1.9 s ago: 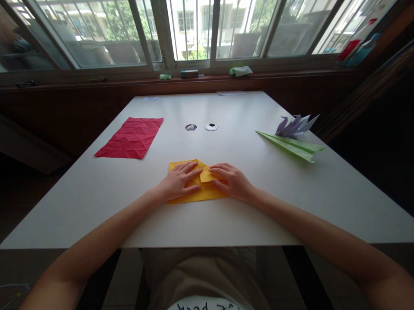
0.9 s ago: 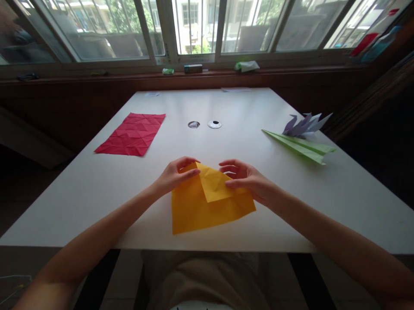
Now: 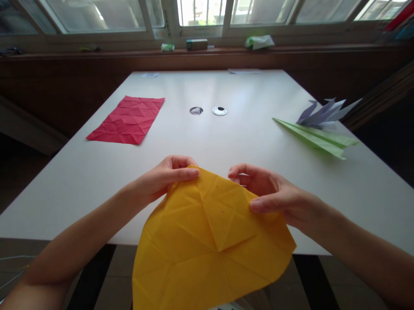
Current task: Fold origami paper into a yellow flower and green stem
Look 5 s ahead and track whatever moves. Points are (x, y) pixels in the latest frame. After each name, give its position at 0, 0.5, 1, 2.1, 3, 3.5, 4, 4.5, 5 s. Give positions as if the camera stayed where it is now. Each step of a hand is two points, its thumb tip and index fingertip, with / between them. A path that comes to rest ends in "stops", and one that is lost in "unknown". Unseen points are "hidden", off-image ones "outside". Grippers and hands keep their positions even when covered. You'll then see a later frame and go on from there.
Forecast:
yellow origami paper: (208, 241) (208, 243) (206, 213) (204, 207) (205, 179) (206, 180) (200, 179) (198, 188) (196, 185)
left hand: (199, 172)/(196, 177) (196, 174)/(194, 179) (206, 176)/(202, 175) (204, 171)/(200, 172) (211, 187)/(218, 171) (206, 181)/(209, 163) (192, 163)/(185, 142) (191, 168)/(178, 161) (187, 159)/(183, 141)
right hand: (252, 207)/(232, 179) (253, 210)/(232, 180) (226, 196)/(220, 190) (224, 191)/(218, 182) (230, 174)/(225, 166) (228, 176)/(216, 175) (225, 178)/(216, 179) (225, 181)/(215, 181) (223, 184)/(215, 184)

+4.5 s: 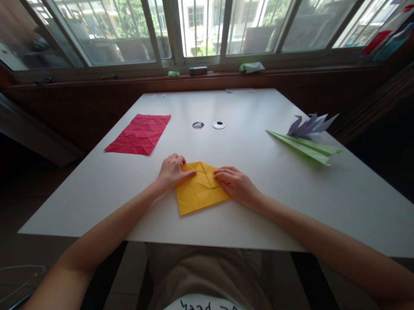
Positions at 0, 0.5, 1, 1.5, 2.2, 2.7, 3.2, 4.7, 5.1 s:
yellow origami paper: (201, 187) (199, 184) (208, 183) (209, 183) (215, 187) (215, 191) (216, 190) (210, 177) (212, 177)
left hand: (195, 171)/(185, 166) (192, 164)/(189, 151) (202, 181)/(205, 179) (204, 183)/(207, 185) (205, 189)/(213, 187) (206, 191)/(215, 188) (206, 207)/(216, 187) (198, 178)/(210, 170) (199, 180)/(209, 182)
right hand: (221, 180)/(214, 181) (219, 183)/(214, 183) (222, 180)/(215, 179) (221, 181)/(215, 178) (222, 180)/(216, 177) (218, 182)/(212, 176) (218, 184)/(213, 174) (227, 178)/(219, 170) (226, 178)/(219, 170)

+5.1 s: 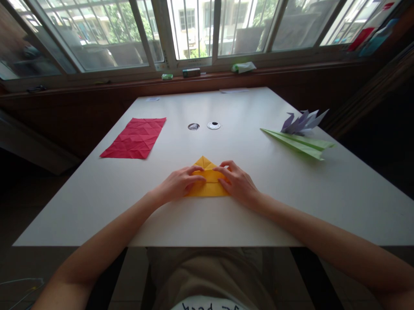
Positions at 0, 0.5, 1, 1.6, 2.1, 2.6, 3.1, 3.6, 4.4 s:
yellow origami paper: (208, 178) (207, 178) (206, 175) (207, 170) (206, 166) (212, 165) (222, 154) (209, 166) (210, 175)
left hand: (196, 181)/(206, 183) (197, 183)/(206, 184) (204, 188)/(209, 181) (201, 187)/(207, 174) (196, 175)/(202, 172) (195, 178)/(188, 153) (198, 176)/(200, 154) (205, 191)/(215, 189) (193, 178)/(197, 183)
right hand: (222, 178)/(214, 171) (218, 182)/(210, 184) (217, 182)/(209, 182) (213, 186)/(211, 170) (219, 178)/(214, 170) (229, 169)/(223, 169) (227, 164)/(226, 160) (216, 181)/(214, 168) (214, 184)/(212, 175)

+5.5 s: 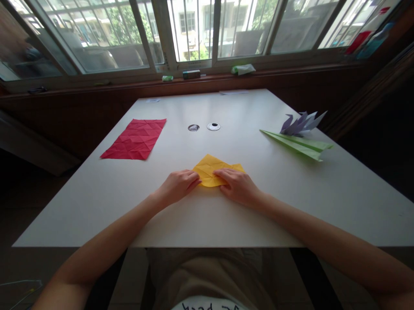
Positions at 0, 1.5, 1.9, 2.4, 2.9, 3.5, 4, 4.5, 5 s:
left hand: (200, 182)/(198, 182) (188, 170)/(191, 163) (187, 169)/(197, 161) (209, 192)/(211, 174) (205, 190)/(202, 169) (204, 187)/(205, 169) (203, 183)/(207, 177) stops
right hand: (223, 184)/(214, 175) (228, 171)/(223, 169) (227, 170)/(221, 169) (212, 189)/(205, 176) (210, 192)/(210, 171) (212, 189)/(211, 169) (213, 186)/(209, 181) stops

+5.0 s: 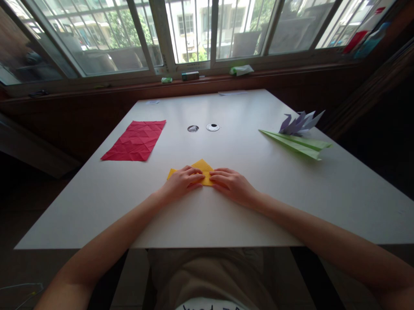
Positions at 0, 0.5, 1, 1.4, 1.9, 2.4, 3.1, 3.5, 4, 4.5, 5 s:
yellow origami paper: (204, 173) (204, 173) (199, 167) (199, 162) (204, 177) (210, 184) (205, 171) (208, 174) (207, 173) (206, 172) (208, 175)
left hand: (202, 184)/(206, 180) (201, 183)/(206, 181) (193, 176)/(202, 173) (191, 166)/(196, 161) (199, 173)/(204, 169) (205, 178)/(211, 177) (196, 172)/(196, 169) (201, 174)/(200, 169) (200, 174)/(198, 171) (198, 173)/(196, 170) (201, 175)/(201, 169)
right hand: (215, 184)/(208, 182) (215, 182)/(210, 178) (225, 166)/(223, 160) (224, 169)/(223, 163) (221, 180)/(219, 181) (217, 185)/(212, 184) (219, 174)/(221, 159) (217, 180)/(217, 167) (218, 175)/(219, 167) (220, 175)/(220, 167) (222, 180)/(219, 173)

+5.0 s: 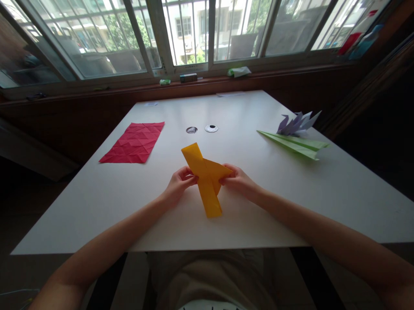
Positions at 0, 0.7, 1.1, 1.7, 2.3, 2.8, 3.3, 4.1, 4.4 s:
yellow origami paper: (208, 177) (198, 167) (196, 165) (213, 188) (214, 195) (214, 194) (207, 195) (197, 189) (197, 188)
left hand: (200, 177)/(200, 171) (191, 170)/(189, 167) (188, 169)/(186, 166) (211, 193)/(209, 187) (212, 195)/(207, 193) (212, 192)/(209, 186) (207, 195)/(212, 174) (196, 174)/(199, 164) (195, 175)/(198, 164)
right hand: (221, 182)/(218, 175) (231, 165)/(229, 161) (236, 159)/(233, 153) (210, 202)/(217, 200) (211, 202)/(214, 205) (214, 197)/(217, 203) (214, 203)/(211, 204) (234, 156)/(231, 143) (224, 165)/(223, 155)

